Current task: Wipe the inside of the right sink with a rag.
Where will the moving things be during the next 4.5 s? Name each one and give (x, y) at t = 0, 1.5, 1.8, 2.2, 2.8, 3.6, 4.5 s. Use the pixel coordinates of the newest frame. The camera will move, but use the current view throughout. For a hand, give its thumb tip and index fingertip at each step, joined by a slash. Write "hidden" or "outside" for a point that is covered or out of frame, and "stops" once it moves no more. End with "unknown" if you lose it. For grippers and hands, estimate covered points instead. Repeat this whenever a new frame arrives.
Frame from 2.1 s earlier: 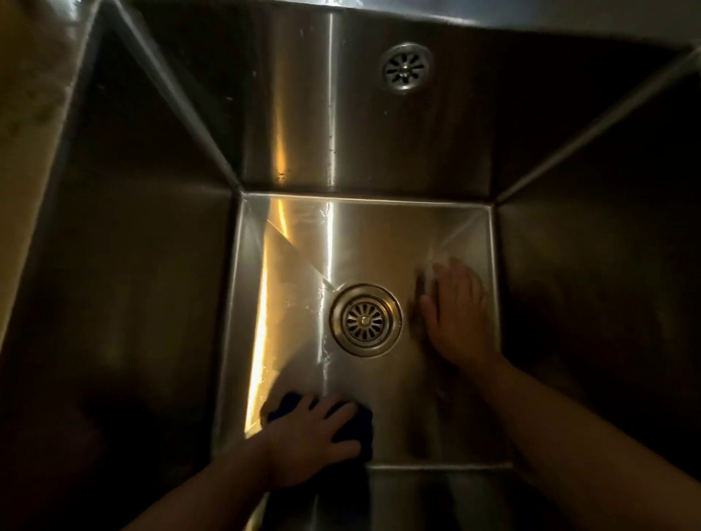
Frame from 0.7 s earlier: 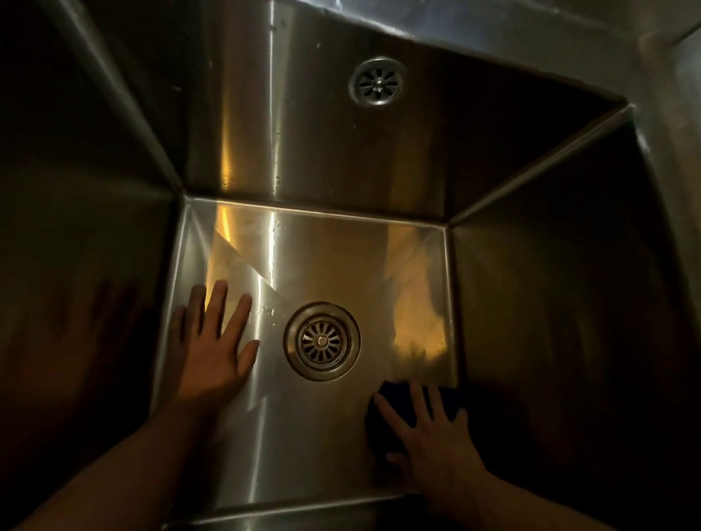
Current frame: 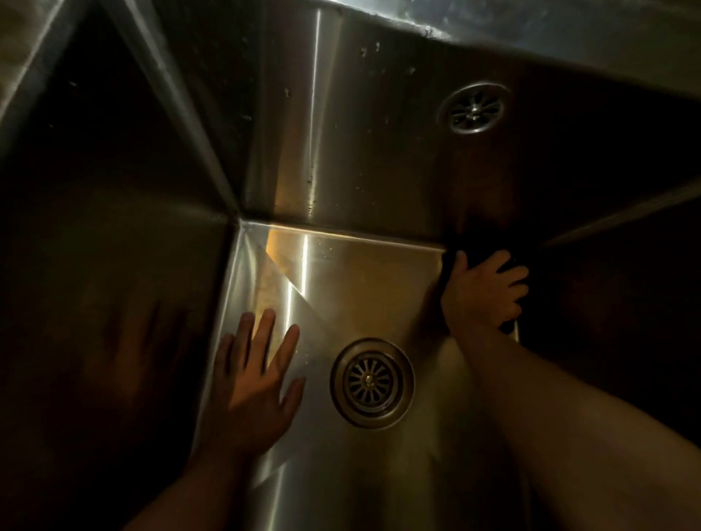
blue rag: (485, 287) (260, 270) (269, 400) outside (332, 351) (273, 363) (321, 504)
left hand: (299, 372)/(292, 325) (300, 306)/(287, 251) (277, 411)/(270, 341) outside/(260, 463) (336, 375)/(334, 326) (279, 372)/(268, 322) outside/(322, 449)
right hand: (460, 254)/(503, 258) (436, 380)/(460, 338) (433, 377)/(461, 337) (433, 379)/(459, 336) (436, 382)/(461, 340) (443, 381)/(461, 340) (444, 380)/(464, 340)

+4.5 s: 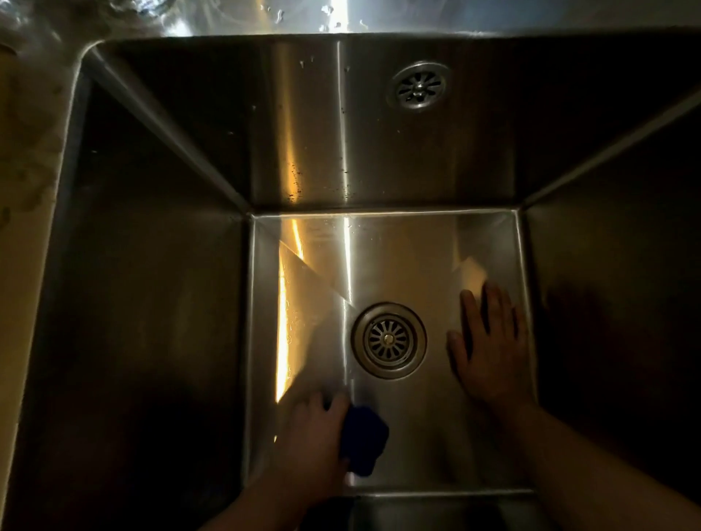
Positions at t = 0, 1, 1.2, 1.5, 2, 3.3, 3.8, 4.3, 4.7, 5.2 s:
blue rag: (353, 438) (418, 329) (420, 334) (367, 326) (312, 309) (283, 236) (276, 294) (323, 475) (331, 518) (537, 411)
left hand: (345, 461)/(350, 397) (421, 339)/(403, 308) (420, 336)/(410, 313) (370, 338)/(344, 312) (312, 374)/(269, 340) (302, 369)/(282, 351) (283, 376)/(249, 340) (289, 415)/(286, 379) (272, 425)/(268, 394) (294, 372)/(273, 333)
right hand: (455, 329)/(472, 291) (454, 326)/(469, 289) (454, 328)/(469, 290) (455, 329)/(470, 290) (290, 328)/(303, 270) (245, 257)/(274, 208) (255, 337)/(239, 281) (288, 492)/(269, 457) (312, 502)/(305, 485) (510, 362)/(508, 382)

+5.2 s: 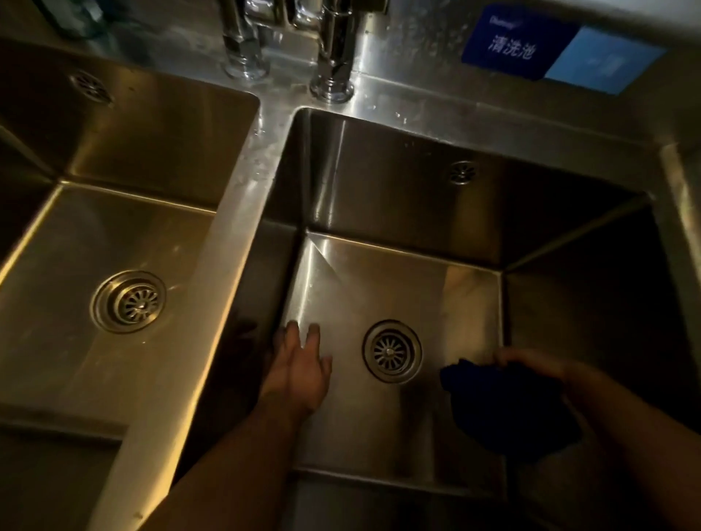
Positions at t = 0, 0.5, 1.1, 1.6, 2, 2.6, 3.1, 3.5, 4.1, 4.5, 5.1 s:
blue rag: (506, 407) (464, 368) (425, 275) (325, 255) (336, 263) (336, 265) (319, 369) (313, 446) (426, 350) (415, 269) (328, 274)
left hand: (329, 348)/(315, 317) (343, 351)/(332, 315) (339, 350)/(326, 312) (356, 270)/(337, 231) (344, 282)/(341, 235) (341, 287)/(345, 253) (311, 392)/(334, 361) (296, 466)/(317, 453) (433, 344)/(445, 325) (419, 287)/(425, 268) (317, 298)/(337, 266)
right hand: (489, 371)/(487, 383) (443, 382)/(476, 353) (380, 257)/(426, 251) (409, 286)/(415, 278) (431, 347)/(450, 328) (441, 357)/(452, 329) (442, 358)/(452, 332) (443, 357)/(450, 331) (443, 358)/(455, 329) (442, 358)/(453, 330) (441, 359)/(451, 333)

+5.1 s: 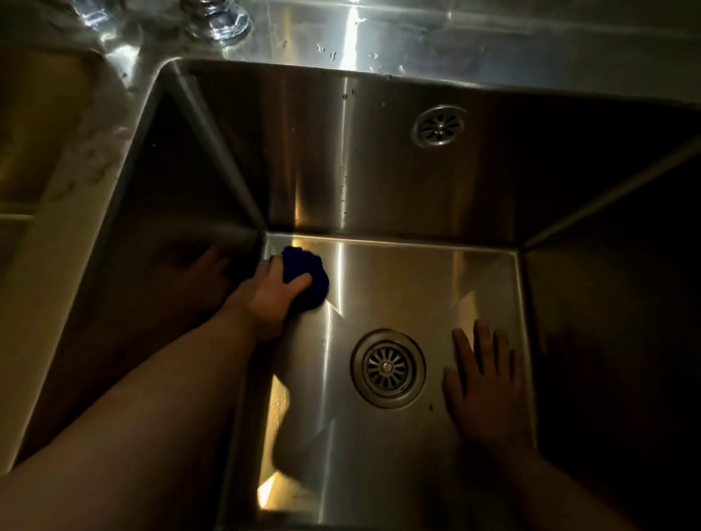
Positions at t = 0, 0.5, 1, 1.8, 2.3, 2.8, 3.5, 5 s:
blue rag: (298, 281) (300, 477) outside (504, 428) (356, 364) (487, 324) (291, 262) (305, 272)
left hand: (289, 313)/(309, 271) (268, 519)/(311, 489) outside (313, 380)/(294, 336) (318, 392)/(290, 347) (320, 386)/(306, 356) (280, 379)/(262, 333) (319, 276)/(314, 238)
right hand: (450, 369)/(460, 334) (457, 387)/(465, 351) (479, 406)/(474, 409) (498, 410)/(531, 372) (359, 335)/(395, 331) (479, 303)/(528, 288) (273, 301)/(261, 244) (427, 323)/(439, 289)

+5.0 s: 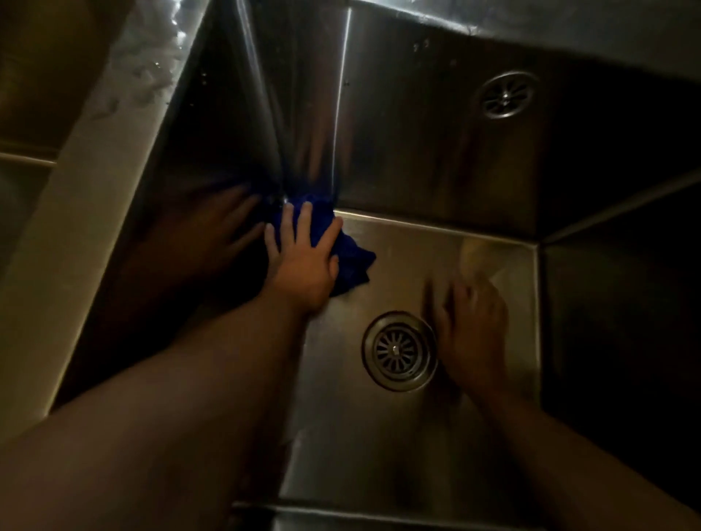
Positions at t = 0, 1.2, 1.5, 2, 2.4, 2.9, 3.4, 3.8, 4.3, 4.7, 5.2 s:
blue rag: (321, 246) (299, 491) (310, 509) outside hidden hidden hidden hidden hidden hidden hidden
left hand: (336, 252)/(333, 211) (295, 516)/(302, 448) unknown
right hand: (443, 309)/(457, 276) (450, 346)/(465, 309) (443, 358)/(464, 309) (456, 373)/(462, 356) (413, 473)/(443, 404) unknown

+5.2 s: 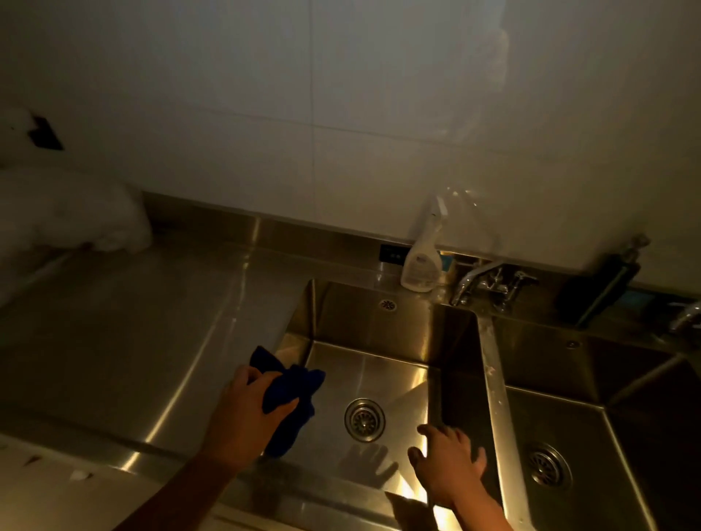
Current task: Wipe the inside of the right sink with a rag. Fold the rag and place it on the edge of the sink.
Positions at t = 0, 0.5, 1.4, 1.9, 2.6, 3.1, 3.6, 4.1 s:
blue rag: (287, 399) (208, 348) (181, 339) (180, 312) (186, 349) (188, 365) (193, 357) (178, 387)
left hand: (291, 394)/(287, 377) (213, 351)/(214, 330) (183, 340)/(181, 329) (154, 338)/(160, 329) (123, 365)/(139, 360) (128, 372)/(142, 370) (150, 335)/(155, 333) (112, 412)/(131, 401)
right hand: (408, 440)/(415, 417) (226, 358)/(245, 327) (215, 307)/(204, 285) (174, 271)/(164, 255) (234, 374)/(241, 364) (243, 382)/(245, 371) (257, 341)/(263, 337) (228, 411)/(245, 386)

